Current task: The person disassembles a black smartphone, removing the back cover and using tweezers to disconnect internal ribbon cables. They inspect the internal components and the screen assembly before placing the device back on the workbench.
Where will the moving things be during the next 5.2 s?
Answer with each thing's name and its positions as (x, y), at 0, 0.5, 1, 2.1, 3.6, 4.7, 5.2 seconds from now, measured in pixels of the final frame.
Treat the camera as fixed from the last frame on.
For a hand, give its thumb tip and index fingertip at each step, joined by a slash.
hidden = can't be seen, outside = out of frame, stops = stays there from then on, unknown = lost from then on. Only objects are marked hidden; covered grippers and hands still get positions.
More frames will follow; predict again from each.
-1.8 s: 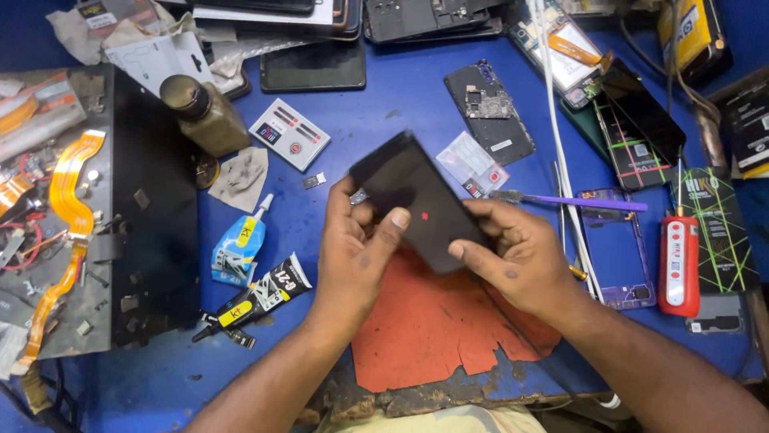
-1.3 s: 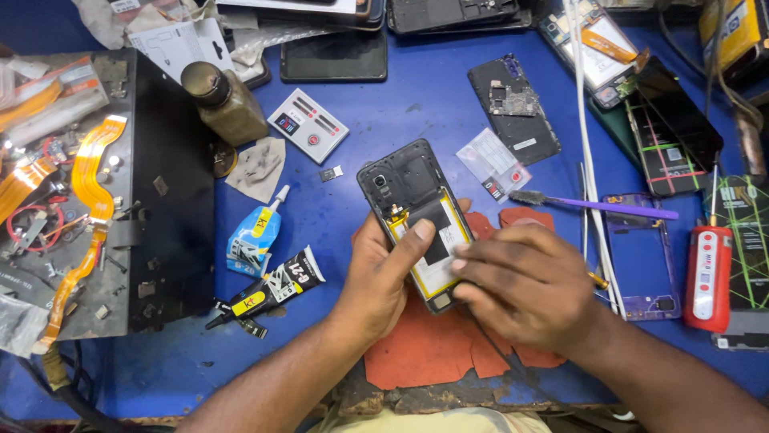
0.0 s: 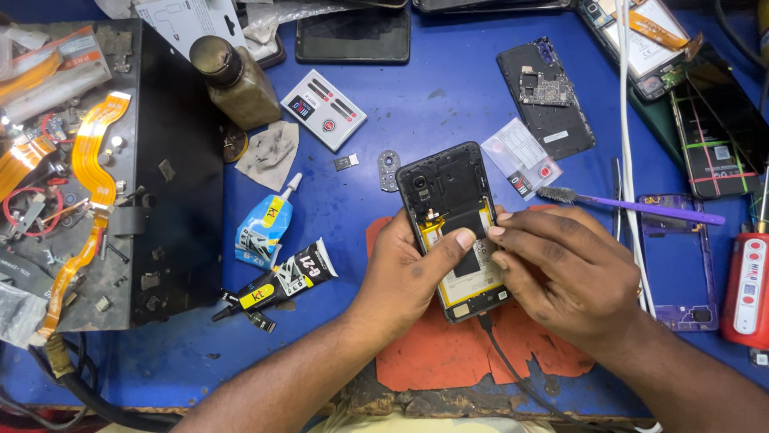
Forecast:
black smartphone with charging cable: (455, 231) (459, 231) (473, 198) (464, 208) (470, 207) stops
left hand: (465, 234)/(470, 216) (467, 239)/(471, 217) (460, 246)/(416, 152) (453, 224)/(458, 212) (400, 207)/(444, 222) (464, 235)/(465, 209) (465, 248)/(463, 206)
right hand: (495, 250)/(499, 232) (491, 251)/(497, 229) (512, 259)/(508, 197) (503, 248)/(512, 195) (511, 243)/(516, 189) stops

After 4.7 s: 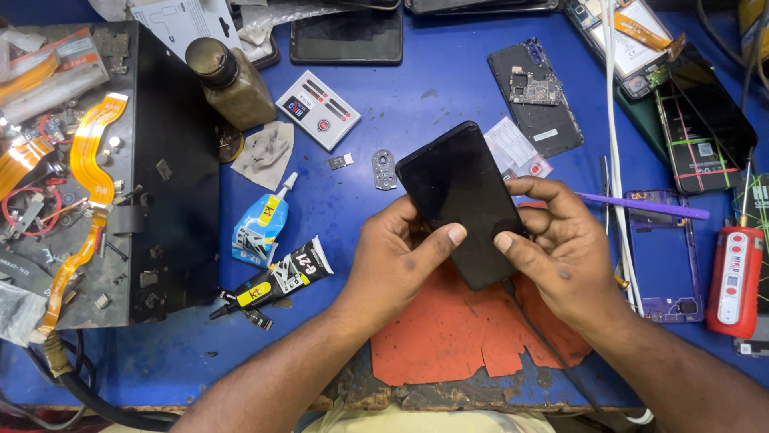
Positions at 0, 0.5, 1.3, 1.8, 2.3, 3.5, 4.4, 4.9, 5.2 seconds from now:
black smartphone with charging cable: (463, 204) (462, 203) (465, 200) (490, 185) (561, 120) (532, 116) stops
left hand: (458, 232)/(459, 207) (460, 245)/(457, 204) (375, 181)/(439, 199) (411, 195)/(418, 177) (413, 193)/(421, 175) (379, 190)/(397, 196) (366, 256)/(397, 220) (368, 260)/(392, 226) (403, 279)/(414, 250)
right hand: (504, 240)/(506, 188) (504, 237)/(505, 186) (495, 245)/(485, 196) (556, 216)/(499, 171) (578, 154)/(575, 115) outside outside outside outside

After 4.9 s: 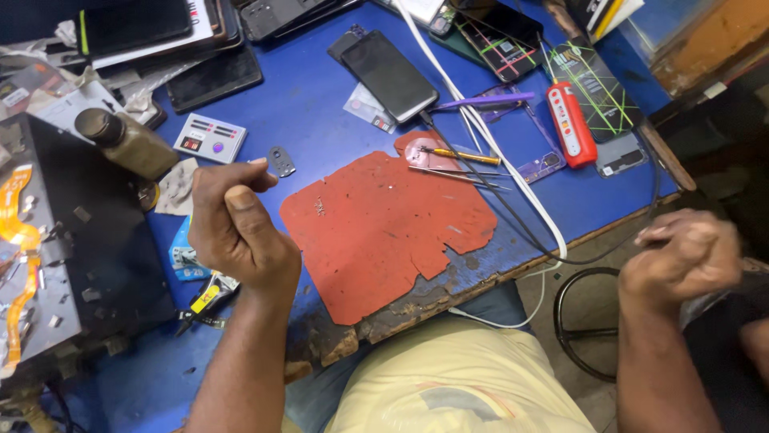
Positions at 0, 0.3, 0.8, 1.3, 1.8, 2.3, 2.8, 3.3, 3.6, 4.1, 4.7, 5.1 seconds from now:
opened phone body with orange ribbon cable: (424, 12) (424, 12) (424, 12) outside outside outside (332, 284) (318, 283) (325, 282) (331, 276) stops
black phone display panel: (505, 20) (505, 20) (505, 20) hidden hidden hidden (426, 203) (431, 220) (434, 225) (433, 231) stops
left hand: (235, 186)/(258, 167) (267, 191)/(276, 174) (277, 184)/(276, 168) (274, 173)/(264, 151) (277, 174)/(268, 151) (225, 171)/(213, 151) (204, 252)/(188, 234) (274, 299)/(270, 291) (299, 291)/(293, 282) (305, 291)/(295, 279) (284, 288)/(277, 278) (293, 317)/(297, 281)
right hand: (701, 235)/(668, 242) outside/(728, 223) (635, 62)/(629, 64) (418, 28)/outside outside outside (376, 308)/(345, 277) (406, 285)/(372, 225) (416, 276)/(382, 229) (411, 278)/(384, 232) stops

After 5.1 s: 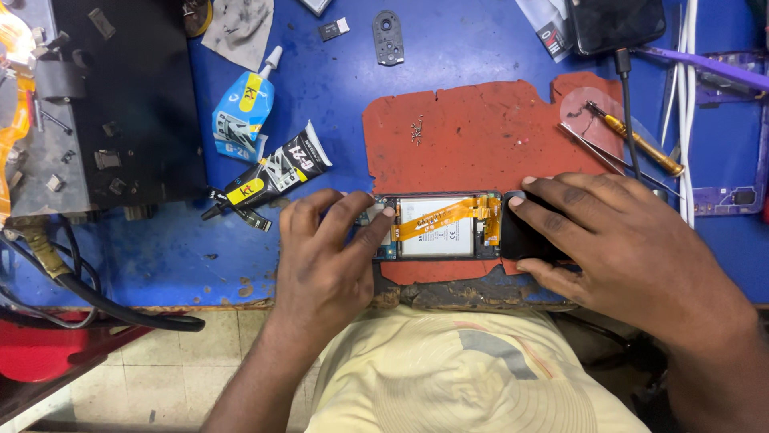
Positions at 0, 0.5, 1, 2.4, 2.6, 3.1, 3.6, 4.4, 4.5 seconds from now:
opened phone body with orange ribbon cable: (428, 226) (429, 224) (429, 224) (422, 226) (422, 225) (425, 222) (422, 225) stops
metal tweezers: (613, 158) (613, 158) (613, 158) (603, 160) (640, 160) (679, 142) (654, 192) (501, 322) (478, 323)
left hand: (361, 247)/(384, 212) (375, 255)/(390, 209) (364, 247)/(386, 209) (474, 281)/(484, 237) (472, 278)/(482, 238) (475, 280)/(479, 247) (471, 288)/(485, 239) (353, 249)/(352, 216) (365, 267)/(367, 212)
right hand: (525, 269)/(522, 202) (525, 268)/(522, 201) (529, 264)/(521, 205) (609, 173)/(620, 153) (603, 157)/(618, 137) (671, 149)/(675, 141) (625, 194)/(651, 184) (458, 297)/(466, 290) (437, 302)/(441, 291)

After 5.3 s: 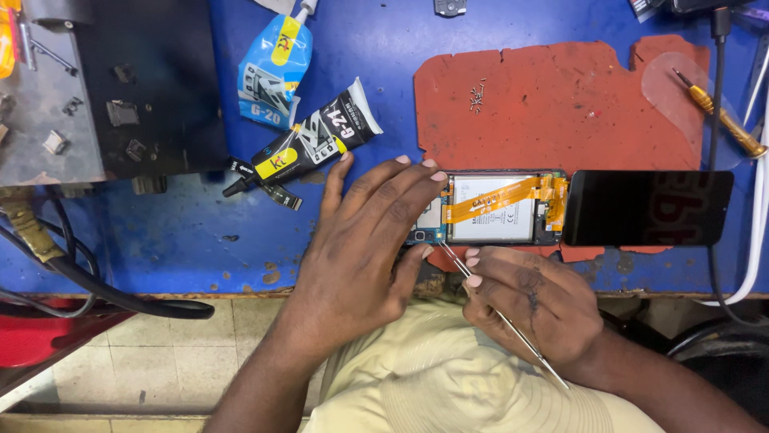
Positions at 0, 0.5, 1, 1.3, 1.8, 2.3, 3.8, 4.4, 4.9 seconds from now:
opened phone body with orange ribbon cable: (483, 208) (483, 206) (486, 205) (503, 205) (537, 203) (535, 203) (522, 210) (524, 211) (519, 206)
metal tweezers: (505, 318) (501, 315) (503, 314) (506, 313) (518, 325) (519, 327) (506, 319) (513, 319) outside
left hand: (418, 248)/(436, 176) (417, 249)/(435, 172) (421, 249)/(437, 173) (441, 240)/(477, 186) (532, 231)/(541, 219) (528, 239)/(558, 208) (518, 243)/(552, 213) (516, 235)/(549, 212) (521, 227)/(555, 207)
right hand: (466, 286)/(479, 278) (468, 282)/(478, 279) (469, 285)/(478, 276) (474, 278)/(483, 274) (475, 287)/(491, 281) (475, 277)/(491, 277) (470, 280)/(482, 278) (476, 290)/(491, 281) outside

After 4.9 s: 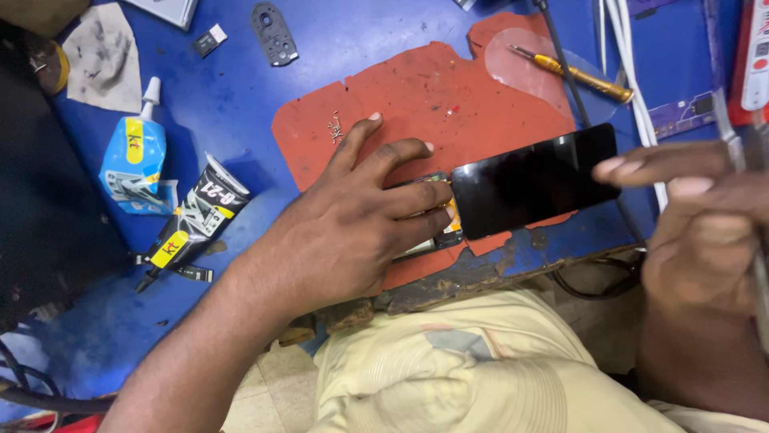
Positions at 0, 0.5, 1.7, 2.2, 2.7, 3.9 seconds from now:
opened phone body with orange ribbon cable: (408, 226) (408, 223) (386, 235) (378, 235) (389, 229) (383, 229)
metal tweezers: (743, 192) hidden (624, 275) (553, 271) (497, 307) (485, 323)
left hand: (416, 247)/(445, 217) (421, 256)/(442, 222) (414, 268)/(440, 240) (336, 215)/(320, 203) (332, 229)/(333, 222) (335, 215)/(325, 211)
right hand: (703, 227)/(667, 196) outside/(741, 164) (543, 274)/(510, 241) (491, 261)/(498, 232) (438, 283)/(431, 265) (434, 292)/(437, 281)

